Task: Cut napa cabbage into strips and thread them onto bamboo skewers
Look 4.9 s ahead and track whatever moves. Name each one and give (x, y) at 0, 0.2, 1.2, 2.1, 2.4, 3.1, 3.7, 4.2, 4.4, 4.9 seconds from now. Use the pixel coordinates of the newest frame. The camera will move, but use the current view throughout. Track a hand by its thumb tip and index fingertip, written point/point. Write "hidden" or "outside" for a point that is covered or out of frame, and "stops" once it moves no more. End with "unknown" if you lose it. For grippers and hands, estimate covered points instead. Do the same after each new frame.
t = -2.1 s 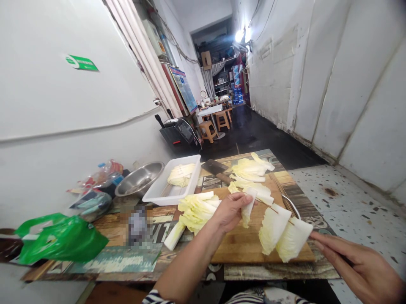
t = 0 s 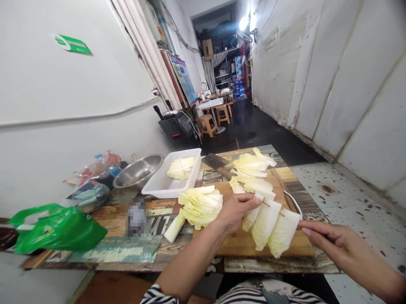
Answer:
bamboo skewer with cabbage leaves: (277, 221) (277, 221) (283, 210) (276, 203) (276, 203) (276, 204) (278, 207) (278, 208) (279, 209) (281, 212)
napa cabbage strip: (252, 210) (253, 211) (265, 201) (260, 192) (260, 193) (260, 195) (261, 195) (261, 195) (261, 197) (261, 200)
napa cabbage strip: hidden hidden hidden (225, 166) (228, 165) (240, 188) (241, 187) (242, 187) (242, 186) (246, 186)
left hand: (265, 201)/(262, 201) (265, 201)/(261, 205) (209, 189)/(215, 184) (230, 168)/(233, 166) (238, 165)/(238, 165) (245, 179)/(246, 183) (245, 178)/(247, 183) (246, 179)/(248, 184) (247, 180)/(249, 186) (252, 183)/(252, 190)
right hand: (299, 231)/(287, 225) (300, 231)/(289, 225) (309, 226)/(301, 218) (298, 218)/(290, 212) unknown

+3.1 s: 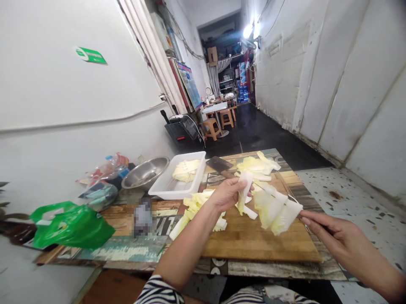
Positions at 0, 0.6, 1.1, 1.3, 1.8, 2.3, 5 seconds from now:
bamboo skewer with cabbage leaves: (280, 208) (282, 211) (283, 212) (284, 213) (285, 217) (283, 215) (185, 169)
napa cabbage strip: (244, 191) (245, 189) (246, 190) (246, 189) (250, 189) (254, 191) hidden
left hand: (249, 182)/(250, 186) (249, 181)/(251, 186) (250, 182)/(252, 187) (251, 183)/(253, 189) (256, 186)/(256, 193) (261, 190)/(260, 193) (241, 235)/(247, 244)
right hand: (302, 222)/(293, 217) (305, 223)/(295, 217) (305, 225)/(295, 218) (306, 226)/(295, 219) (306, 227)/(294, 220) (304, 225)/(294, 219) (228, 163)/(229, 164)

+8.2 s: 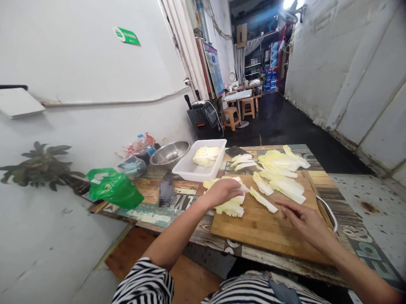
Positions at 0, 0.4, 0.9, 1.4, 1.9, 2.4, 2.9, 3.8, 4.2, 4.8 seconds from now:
thin bamboo skewer: (273, 201) (287, 199) (289, 199) (295, 205) (294, 206) (289, 212) (292, 198) stops
napa cabbage strip: (239, 187) (259, 195) (264, 198) (268, 199) (276, 204) (290, 223) (290, 215) stops
napa cabbage strip: hidden hidden hidden hidden hidden hidden (230, 181) (254, 187) (257, 188) (258, 187)
left hand: (245, 190)/(241, 193) (264, 186)/(264, 189) (269, 188)/(270, 192) (274, 192)/(276, 197) (284, 200)/(285, 206) (291, 212)/(292, 214) (235, 185)/(237, 181) (260, 175)/(259, 181) (261, 178)/(260, 184) (262, 178)/(261, 184)
right hand: (282, 208)/(274, 201) (305, 214)/(290, 202) (313, 217)/(295, 201) (313, 218)/(298, 209) (301, 211)/(292, 212) (306, 221)/(297, 219) (305, 216)/(298, 214) stops

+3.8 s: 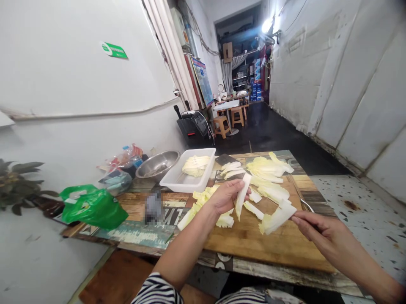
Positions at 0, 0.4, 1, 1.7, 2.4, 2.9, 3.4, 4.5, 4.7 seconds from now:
thin bamboo skewer: (278, 202) (279, 202) (278, 204) (281, 204) (280, 199) (276, 198) (277, 198) (288, 194) (289, 195)
napa cabbage strip: (278, 218) (279, 218) (279, 219) (283, 224) (278, 217) (272, 217) (276, 217) (287, 215) (289, 215)
napa cabbage strip: (242, 195) (244, 196) (246, 195) (252, 199) (260, 204) (257, 204) (265, 209) (278, 210) (279, 210)
left hand: (246, 183)/(247, 189) (247, 185)/(248, 192) (248, 185)/(249, 192) (259, 190)/(258, 197) (268, 196)/(266, 200) (263, 192)/(262, 190) (274, 199)/(270, 196) (219, 201)/(221, 198) (220, 201)/(224, 198)
right hand: (291, 220)/(284, 219) (291, 221)/(284, 219) (293, 221)/(283, 217) (296, 224)/(285, 220) (291, 214)/(283, 218) (286, 215)/(276, 216) (287, 214)/(278, 217) (304, 222)/(300, 223) (304, 223)/(299, 220)

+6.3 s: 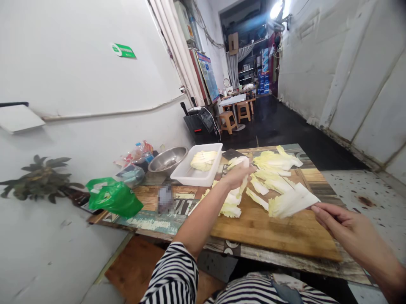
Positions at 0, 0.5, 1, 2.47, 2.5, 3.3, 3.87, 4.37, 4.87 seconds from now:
napa cabbage strip: (293, 210) (291, 213) (289, 213) (297, 217) (297, 217) (291, 209) (302, 206) (296, 209) (293, 211)
napa cabbage strip: (284, 204) (282, 207) (280, 207) (284, 213) (284, 213) (281, 203) (291, 201) (286, 205) (282, 207)
napa cabbage strip: (243, 173) (256, 188) (256, 191) (263, 194) (263, 194) (269, 194) (281, 191) (276, 193) (272, 195)
napa cabbage strip: hidden hidden hidden hidden hidden hidden hidden (231, 193) (239, 181)
left hand: (258, 166)/(256, 164) (262, 179)/(261, 182) (259, 181)/(260, 185) (269, 186)/(268, 189) (270, 186)/(268, 189) (265, 181)/(264, 178) (231, 197)/(236, 192) (234, 205)/(238, 199) (244, 179)/(242, 185)

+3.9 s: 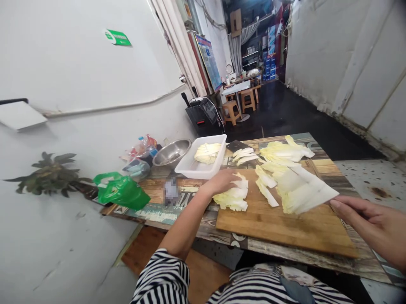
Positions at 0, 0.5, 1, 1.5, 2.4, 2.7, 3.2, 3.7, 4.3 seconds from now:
thin bamboo skewer: (307, 178) (301, 181) (297, 185) (292, 189) (293, 189) (293, 189) (294, 189) (295, 188) (301, 184)
napa cabbage strip: (314, 199) (307, 202) (304, 205) (300, 207) (300, 208) (300, 209) (302, 212) (301, 212) (302, 206)
napa cabbage strip: (301, 193) (296, 197) (292, 200) (287, 203) (287, 203) (287, 204) (289, 207) (288, 206) (289, 202)
napa cabbage strip: (290, 183) (285, 186) (281, 188) (277, 190) (277, 191) (277, 192) (279, 194) (278, 194) (282, 188)
napa cabbage strip: hidden (237, 186) (245, 174) (256, 180) (259, 180) (260, 181) (264, 180) (268, 184) (272, 179)
left hand: (237, 189)/(242, 185) (240, 197)/(244, 191) (250, 172)/(249, 177) (265, 172)/(265, 177) (269, 172)/(269, 176) (269, 174)/(270, 177) (273, 177)/(270, 181) (276, 179)/(271, 185) (264, 174)/(265, 164)

